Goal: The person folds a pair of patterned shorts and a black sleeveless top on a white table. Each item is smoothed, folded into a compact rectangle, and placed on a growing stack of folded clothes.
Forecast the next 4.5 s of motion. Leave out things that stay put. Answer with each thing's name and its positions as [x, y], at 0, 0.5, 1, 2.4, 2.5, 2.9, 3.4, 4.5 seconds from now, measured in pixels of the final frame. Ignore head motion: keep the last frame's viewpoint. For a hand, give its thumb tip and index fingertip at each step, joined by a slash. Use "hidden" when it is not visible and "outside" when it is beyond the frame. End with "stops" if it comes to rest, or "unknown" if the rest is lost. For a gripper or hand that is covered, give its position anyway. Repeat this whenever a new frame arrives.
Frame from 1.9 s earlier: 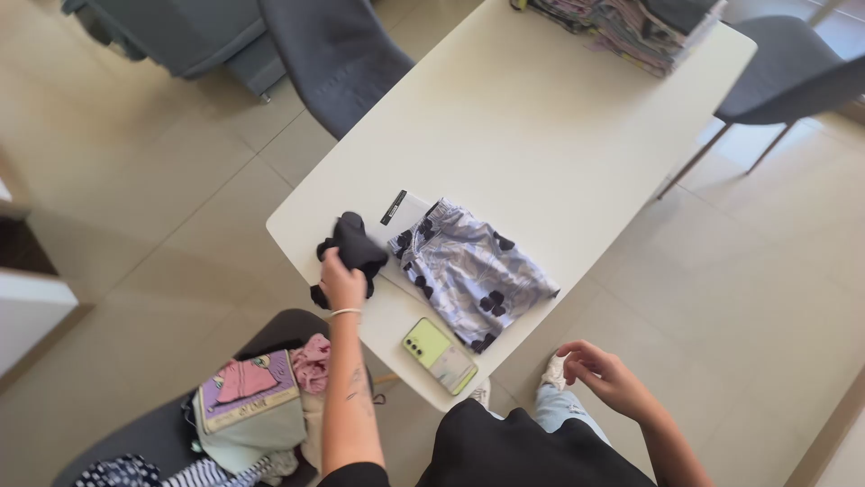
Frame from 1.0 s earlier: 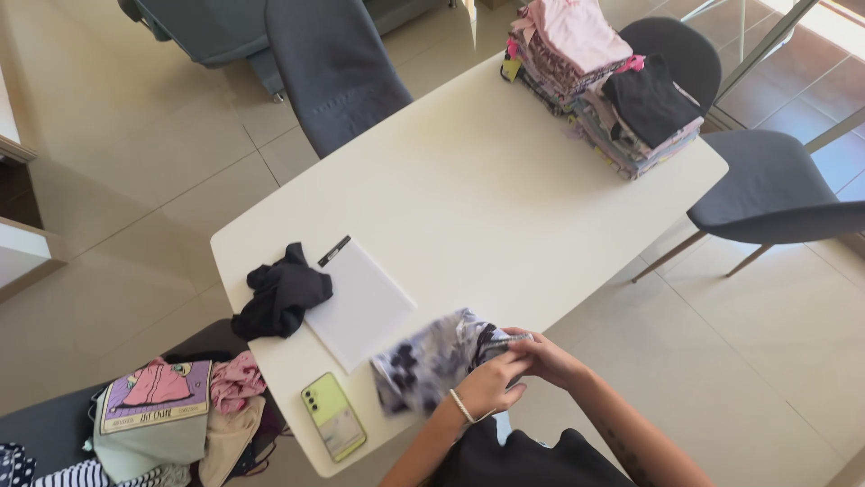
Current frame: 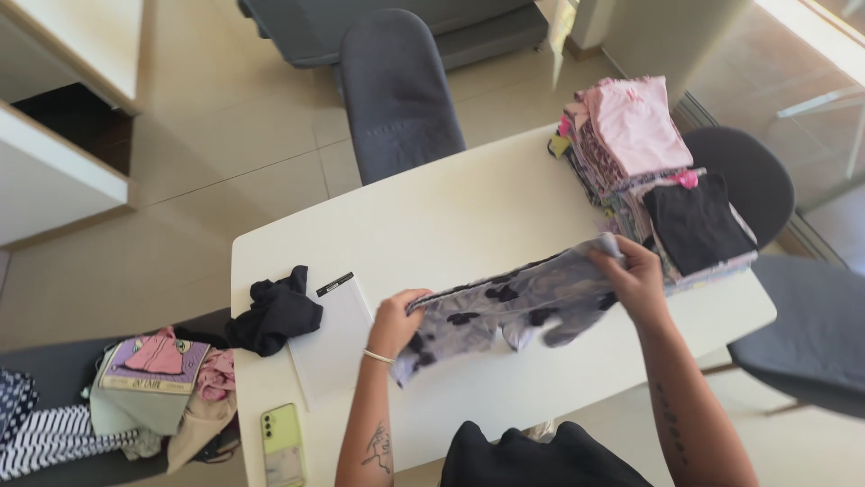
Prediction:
lavender floral shorts: [511, 306] [609, 291] [571, 336] [496, 298] [495, 297] [493, 290] [494, 287] [500, 313]
left hand: [423, 310]/[433, 292] [426, 281]/[429, 269] [407, 287]/[406, 278] [488, 359]/[490, 358] [486, 358]/[488, 357] [480, 345]/[486, 342] [476, 338]/[481, 318] [457, 409]/[459, 401]
right hand: [591, 257]/[592, 247] [656, 214]/[661, 210] [603, 226]/[598, 212] [530, 345]/[529, 344] [529, 342]/[528, 341] [526, 319]/[520, 316] [532, 304]/[527, 308] [596, 366]/[578, 356]

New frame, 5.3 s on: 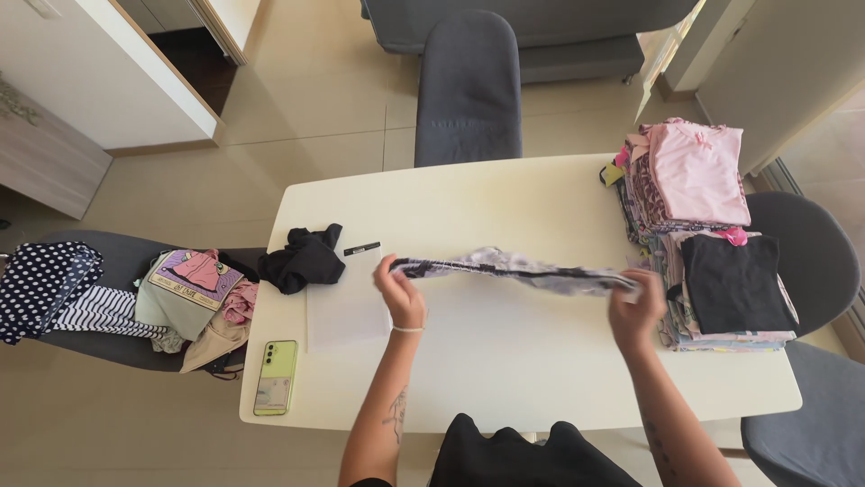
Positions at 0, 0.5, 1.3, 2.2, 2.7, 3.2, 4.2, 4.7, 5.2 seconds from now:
lavender floral shorts: [511, 272] [532, 351] [465, 277] [522, 279] [485, 294] [485, 317] [488, 319] [487, 338] [482, 334]
left hand: [395, 275]/[389, 260] [540, 263]/[525, 263] [424, 229]/[426, 228] [476, 294]/[477, 276] [420, 331]/[407, 315] [431, 358]/[432, 352] [465, 306]/[472, 289] [436, 318]/[441, 305] [429, 305]/[429, 306]
right hand: [621, 286]/[626, 279] [599, 277]/[609, 246] [515, 279]/[519, 268] [565, 252]/[565, 248] [502, 293]/[493, 273] [519, 371]/[521, 366] [525, 289]/[523, 271] [539, 298]/[532, 288] [540, 321]/[525, 308]

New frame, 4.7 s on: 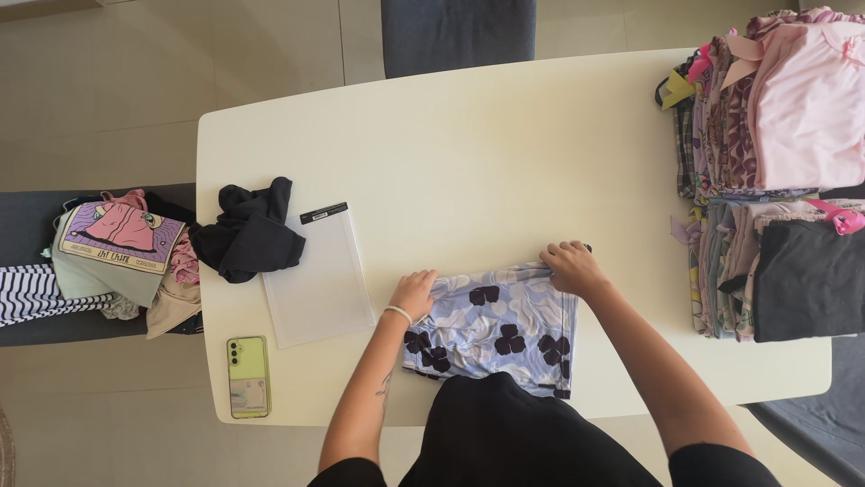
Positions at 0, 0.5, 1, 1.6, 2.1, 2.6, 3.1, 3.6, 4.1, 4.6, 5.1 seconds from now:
lavender floral shorts: [492, 325] [487, 332] [486, 333] [483, 331] [508, 302] [517, 304] stops
left hand: [430, 297]/[436, 280] [422, 295]/[422, 298] [409, 300]/[424, 287] [408, 303]/[412, 303] [425, 359]/[440, 336] [449, 380]/[470, 368] [468, 380]/[481, 359] [476, 362]/[488, 342] [487, 329]/[474, 339] [492, 308]/[479, 299] [490, 302]/[492, 291]
right hand: [556, 274]/[549, 262] [558, 312]/[540, 296] [546, 323]/[539, 311] [514, 336]/[507, 328] [525, 335]/[507, 323] [479, 372]/[456, 352] [494, 394]/[479, 360] [509, 387]/[493, 359] [506, 305]/[503, 284] [548, 297]/[574, 284] [552, 298]/[558, 297]

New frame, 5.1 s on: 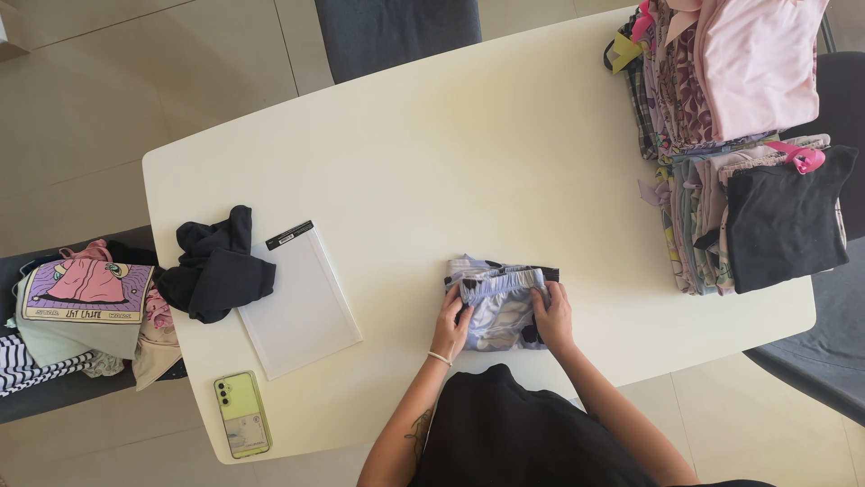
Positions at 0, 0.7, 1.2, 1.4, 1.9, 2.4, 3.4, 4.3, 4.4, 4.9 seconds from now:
lavender floral shorts: [501, 304] [500, 311] [501, 304] [495, 297] [498, 294] [501, 286] [500, 300] [548, 314] [568, 315] [750, 284]
left hand: [471, 305]/[472, 294] [482, 354]/[481, 351] [470, 319]/[471, 303] [459, 275]/[460, 266] [469, 270]/[467, 261] [470, 250]/[462, 244] [468, 321]/[450, 314] [526, 310]/[518, 308] [547, 312]/[542, 313] [803, 340]/[790, 268]
right hand: [533, 289]/[540, 287] [541, 334]/[529, 281] [542, 315]/[541, 298] [536, 280]/[539, 274] [543, 277]/[546, 276] [543, 263]/[551, 261] [550, 318]/[564, 309] [599, 324]/[588, 324] [627, 322]/[613, 321] [826, 285]/[794, 277]

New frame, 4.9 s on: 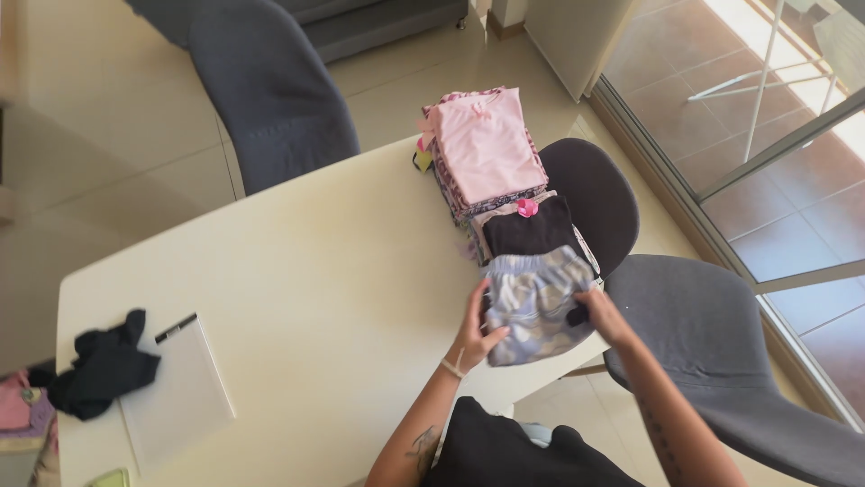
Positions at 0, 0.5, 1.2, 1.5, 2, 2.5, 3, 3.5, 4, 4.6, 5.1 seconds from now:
lavender floral shorts: [538, 304] [543, 247] [540, 252] stops
left hand: [506, 326]/[484, 274] [516, 269]/[510, 219] [526, 252]/[511, 225] [518, 247]/[515, 214] [519, 255]/[505, 215] [531, 240]/[533, 209] [529, 238]/[511, 208] [528, 243]/[510, 214] [524, 278]/[502, 251] [386, 486]/[352, 481] outside
right hand: [576, 293]/[564, 293] [574, 224]/[573, 208] [572, 209]/[566, 219] [563, 198]/[561, 204] [558, 198]/[565, 189] [547, 225]/[542, 208] [531, 245]/[522, 218] [532, 248]/[522, 221] [536, 244]/[526, 215] [456, 408]/[431, 382] [469, 431]/[421, 429]

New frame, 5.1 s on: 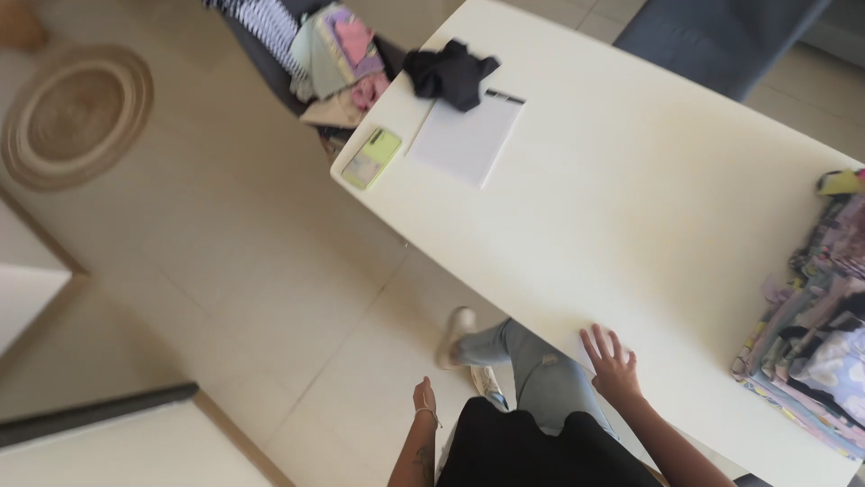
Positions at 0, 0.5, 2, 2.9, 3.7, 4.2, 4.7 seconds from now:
black sleeveless top: [449, 74] [449, 74] [449, 74] [449, 74] [445, 64] [511, 165] [547, 207]
white folding board with black label: [465, 137] [465, 137] [465, 137] [465, 137] [465, 137] [465, 137] [463, 110]
left hand: [424, 370]/[430, 376] [409, 404]/[413, 404] [411, 367]/[395, 390] [410, 200]/[409, 190] [459, 66]/[456, 65] [462, 208]/[470, 210] [453, 167]/[467, 153]
right hand: [599, 377]/[581, 332] [596, 373]/[578, 332] [592, 367]/[573, 325] [564, 311]/[561, 286] [535, 213]/[526, 209] [524, 178]/[524, 180] [576, 241]/[583, 234]

